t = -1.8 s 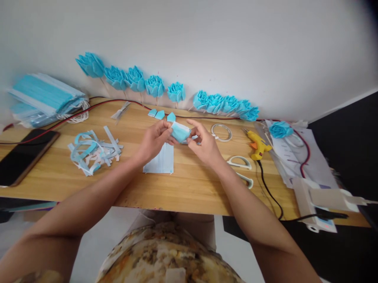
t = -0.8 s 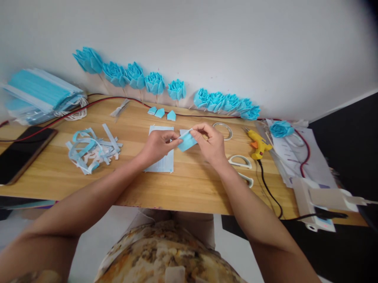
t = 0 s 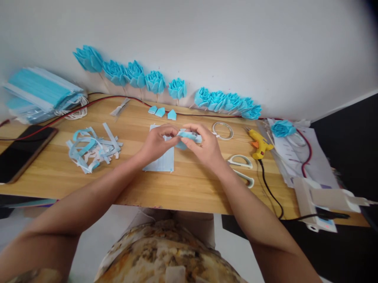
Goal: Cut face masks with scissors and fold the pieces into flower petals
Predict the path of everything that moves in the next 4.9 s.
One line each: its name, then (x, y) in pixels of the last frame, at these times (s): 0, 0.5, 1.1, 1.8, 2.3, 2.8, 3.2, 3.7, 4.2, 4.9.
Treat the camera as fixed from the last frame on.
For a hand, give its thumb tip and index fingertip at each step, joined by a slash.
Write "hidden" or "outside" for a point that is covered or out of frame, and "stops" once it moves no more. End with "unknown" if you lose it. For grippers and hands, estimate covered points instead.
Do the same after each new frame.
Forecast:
blue and white mask piece: (187, 138) (182, 133) (181, 131) (169, 121) (164, 117) (159, 113) (160, 113) (163, 115) (168, 118) (167, 117)
white-handled scissors: (236, 167) (236, 167) (236, 167) (236, 167) (230, 166) (211, 134) (198, 143) stops
left hand: (182, 137)/(178, 142) (180, 132)/(175, 137) (180, 130)/(177, 133) (171, 122)/(170, 120) (162, 120)/(161, 119) (155, 116)/(155, 113) (156, 116)/(155, 114) (159, 118)/(162, 113) (165, 122)/(163, 119) (164, 120)/(165, 114)
right hand: (182, 138)/(182, 131) (188, 137)/(186, 123) (188, 138)/(184, 123) (225, 149)/(215, 138) (233, 171)/(225, 157) (213, 129)/(186, 138) (201, 140)/(180, 149) (197, 141)/(178, 150) (199, 137)/(180, 145) (199, 136)/(180, 146)

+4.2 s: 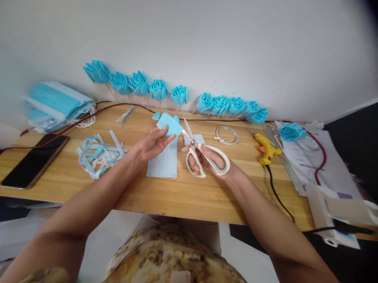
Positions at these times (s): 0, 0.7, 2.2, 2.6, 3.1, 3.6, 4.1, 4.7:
left hand: (168, 128)/(166, 126) (167, 127)/(167, 121) (171, 129)/(172, 123) (171, 128)/(170, 126) (170, 124)/(172, 123) (169, 123)/(168, 124) (175, 129)/(175, 129) (176, 129)/(175, 130)

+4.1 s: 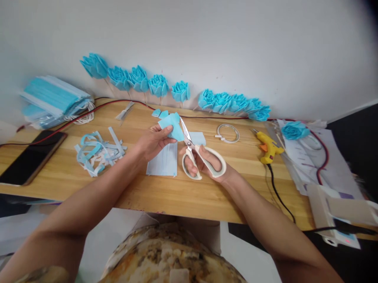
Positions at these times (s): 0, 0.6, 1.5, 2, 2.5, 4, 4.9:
left hand: (176, 126)/(176, 126) (176, 126)/(176, 127) (177, 127)/(178, 128) (178, 127)/(178, 127) (175, 126)/(175, 126) (180, 131)/(178, 134) (182, 132)/(178, 137)

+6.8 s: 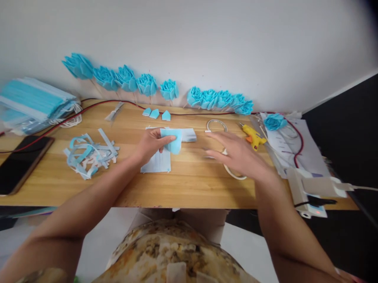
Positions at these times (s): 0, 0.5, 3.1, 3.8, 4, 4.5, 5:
blue and white mask piece: (172, 140) (192, 130) (203, 131) (192, 144) (193, 142) (200, 136) (189, 136)
thin white mask layer: hidden hidden hidden hidden (183, 152) (165, 140) (165, 140)
left hand: (178, 138)/(170, 142) (167, 130)/(168, 131) (166, 224)/(174, 219) (195, 140)/(189, 148) (189, 140)/(183, 146) (195, 133)/(202, 150) (189, 135)/(189, 131)
right hand: (209, 151)/(203, 135) (197, 126)/(199, 129) (211, 128)/(210, 133) (199, 138)/(199, 145) (201, 135)/(199, 142) (210, 134)/(203, 131) (201, 140)/(194, 129)

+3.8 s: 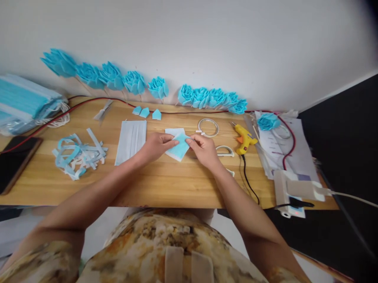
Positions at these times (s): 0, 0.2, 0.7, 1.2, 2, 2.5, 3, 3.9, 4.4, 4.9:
blue and white mask piece: (179, 146) (180, 144) (186, 139) (175, 139) (179, 151) (189, 156) (177, 143) (175, 133) stops
thin white mask layer: hidden (170, 154) (151, 141) stops
left hand: (181, 143)/(176, 150) (175, 142)/(171, 148) (178, 137)/(187, 153) (174, 139)/(176, 133) (176, 148)/(178, 130) (170, 143)/(178, 137) unknown
right hand: (186, 140)/(186, 147) (188, 137)/(186, 143) (195, 138)/(188, 135) (187, 143)/(179, 132) (184, 143)/(181, 136) (193, 150)/(188, 149) (181, 133)/(178, 132) (181, 126)/(178, 128) (179, 132)/(175, 131) (179, 131)/(175, 132)

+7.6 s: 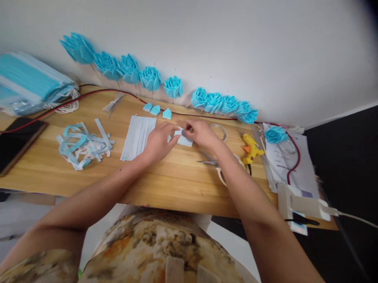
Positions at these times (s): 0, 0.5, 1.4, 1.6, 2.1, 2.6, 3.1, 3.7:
small stack of cut mask pieces: (184, 138) (183, 140) (185, 142) (184, 147) (181, 139) (188, 145) (184, 135) (183, 133)
left hand: (178, 137)/(180, 132) (180, 140)/(181, 137) (186, 143)/(181, 144) (186, 144)/(184, 142) (181, 133)/(177, 135) (186, 142)/(183, 137) (161, 132)/(163, 132) (159, 141)/(160, 144)
right hand: (185, 131)/(183, 132) (189, 143)/(184, 130) (193, 140)/(189, 136) (189, 144)/(188, 138) (181, 150)/(183, 134) (195, 138)/(195, 138) (189, 130)/(188, 132) (190, 133)/(184, 133)

